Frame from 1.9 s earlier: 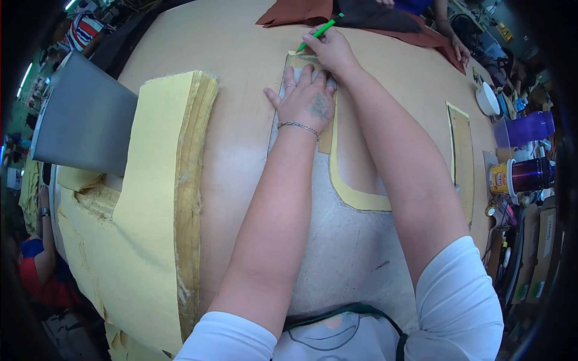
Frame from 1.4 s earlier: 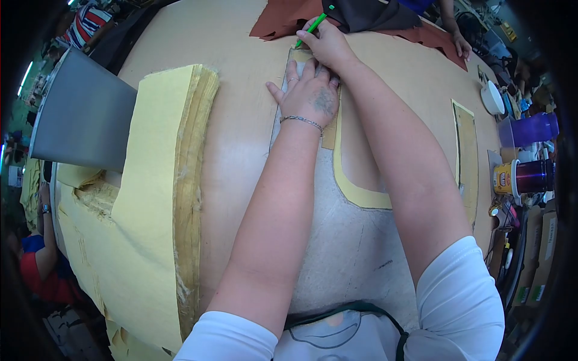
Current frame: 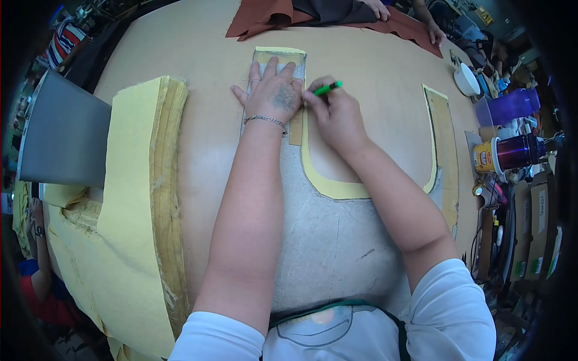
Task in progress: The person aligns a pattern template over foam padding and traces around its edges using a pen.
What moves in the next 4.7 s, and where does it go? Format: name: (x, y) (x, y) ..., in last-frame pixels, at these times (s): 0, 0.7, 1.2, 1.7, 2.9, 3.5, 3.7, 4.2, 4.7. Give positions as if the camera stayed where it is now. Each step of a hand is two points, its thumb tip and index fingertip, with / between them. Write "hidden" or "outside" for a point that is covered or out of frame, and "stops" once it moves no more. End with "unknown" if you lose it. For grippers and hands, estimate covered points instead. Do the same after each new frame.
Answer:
green pen: (325, 89) (332, 42) (322, 146) (362, 125) (251, 43) (262, 15) outside (259, 37) (287, 32)
gray U-shaped pattern template: (330, 242) (330, 242) (330, 242) (330, 242) (338, 246) (339, 253) (333, 256) (346, 251) (336, 241)
left hand: (297, 82)/(289, 64) (297, 82)/(289, 65) (297, 82)/(290, 63) (296, 86)/(288, 66) (318, 86)/(295, 69) (328, 81)/(317, 63) (347, 80)/(333, 56) (343, 86)/(328, 64) (242, 67)/(238, 56)
right hand: (308, 95)/(313, 92) (316, 46)/(319, 45) (305, 149)/(308, 141) (344, 124)/(340, 120) (250, 55)/(262, 49) (271, 33)/(266, 29) (281, 11)/(266, 2) (268, 45)/(265, 42) (287, 49)/(287, 41)

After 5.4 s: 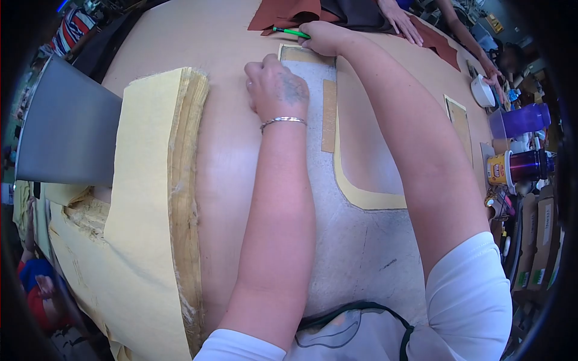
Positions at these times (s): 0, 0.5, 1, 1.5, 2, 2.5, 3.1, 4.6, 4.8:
green pen: (294, 33) (298, 31) (299, 33) (349, 23) (376, 91) (365, 101) (423, 224) (375, 211) (434, 213)
gray U-shaped pattern template: (359, 251) (366, 252) (372, 248) (357, 251) stops
left hand: (284, 71)/(279, 61) (334, 90)/(329, 76) (318, 85)/(311, 73) (312, 84)/(304, 65) (325, 85)/(314, 65) (330, 88)/(313, 64) stops
right hand: (303, 47)/(302, 38) (301, 42)/(305, 39) (303, 45)/(307, 41) (337, 39)/(343, 41) (369, 82)/(356, 91) (348, 102)/(350, 102) (405, 222)/(411, 218) (359, 210)/(366, 205) (419, 216)/(423, 213)

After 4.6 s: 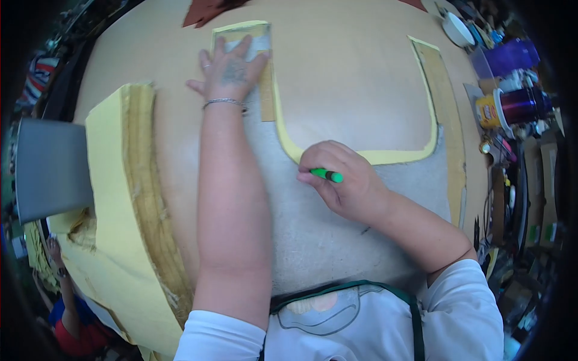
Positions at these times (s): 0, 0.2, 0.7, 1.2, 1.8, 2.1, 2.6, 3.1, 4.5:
green pen: (323, 174) (407, 167) (458, 152) (454, 150) (448, 85) (430, 36) (447, 125) (421, 135) (431, 33)
left hand: (265, 59)/(243, 39) (267, 58)/(245, 39) (263, 56)/(239, 41) (446, 214)/(448, 202) (446, 212)/(452, 181) (447, 212)/(452, 181) (444, 215)/(449, 183) (442, 214)/(448, 182) (446, 100)/(442, 81)
right hand: (304, 176)/(309, 169) (387, 172)/(391, 168) (449, 155)/(445, 154) (447, 160)/(450, 154) (441, 100)/(445, 96) (421, 46)/(422, 45) (433, 135)/(433, 131) (404, 150)/(407, 145) (421, 30)/(422, 32)

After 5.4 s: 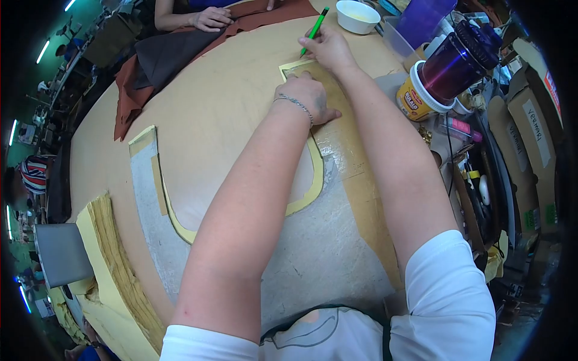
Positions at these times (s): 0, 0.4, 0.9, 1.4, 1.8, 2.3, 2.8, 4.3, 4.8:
green pen: (314, 31) (300, 40) (349, 49) (417, 207) (430, 292) (381, 91) (357, 65) (431, 255) (433, 272)
left hand: (335, 117)/(310, 90) (342, 122)/(311, 88) (343, 130)/(320, 83) (342, 129)/(324, 80) (346, 134)/(327, 77) (345, 133)/(324, 78) (345, 133)/(325, 78) (382, 248)/(384, 220) (392, 287)/(399, 272)
right hand: (297, 40)/(305, 39) (286, 51)/(294, 48) (333, 56)/(338, 54) (397, 202)/(401, 200) (414, 285)/(420, 283) (363, 90)/(366, 91) (341, 71)/(348, 70) (418, 262)/(422, 259) (420, 280)/(425, 275)

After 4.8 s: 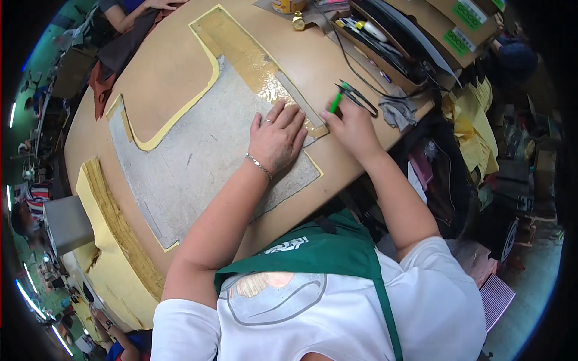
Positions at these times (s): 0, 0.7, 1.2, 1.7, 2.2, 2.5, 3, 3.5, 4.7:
green pen: (336, 102) (314, 89) (302, 99) (293, 121) (329, 105) (339, 99) (338, 101) (334, 109) (342, 96)
gray U-shaped pattern template: (212, 167) (212, 167) (210, 180) (221, 179) (226, 180) (234, 171) (234, 175) (237, 170) (244, 155)
yellow U-shaped foam sheet: (178, 116) (178, 116) (178, 116) (178, 116) (178, 116) (190, 115) (191, 117) (189, 120) outside
left hand: (303, 133)/(303, 116) (191, 164)/(182, 154) (135, 218)/(138, 218) (140, 229)/(140, 222) (147, 234)/(142, 224) (151, 227)/(140, 224) (153, 225)/(147, 230) (145, 224)/(148, 229) outside
right hand: (323, 113)/(329, 109) (318, 101)/(316, 97) (297, 119)/(308, 107) (293, 142)/(306, 131) (317, 134)/(314, 112) (328, 126)/(318, 101) (328, 128)/(316, 107) (333, 118)/(337, 104) (330, 109)/(336, 93)

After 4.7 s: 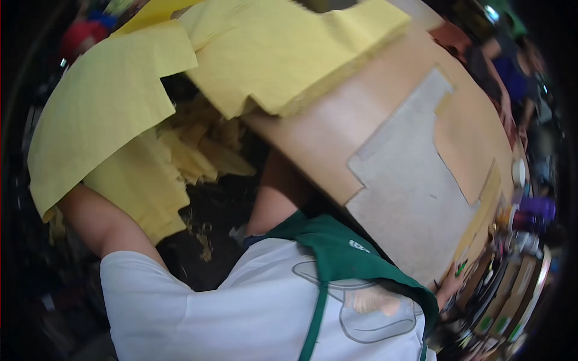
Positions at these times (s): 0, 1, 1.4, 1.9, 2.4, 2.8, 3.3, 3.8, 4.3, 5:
yellow U-shaped foam sheet: (104, 104) hidden hidden hidden hidden hidden (152, 174) stops
left hand: (114, 134)/(116, 132) (245, 82)/(239, 81) (289, 75)/(282, 74) (305, 66)/(296, 68) (308, 66)/(298, 70) (273, 181)/(264, 181) (389, 113)/(383, 130) (263, 188)/(260, 195) (263, 207)/(258, 231) (247, 182)/(253, 198)
right hand: (454, 263)/(459, 263) (449, 275)/(452, 277) (451, 276)/(453, 278) (451, 276)/(454, 278) (451, 275)/(453, 278) (451, 275)/(453, 277) (451, 271)/(453, 274) stops

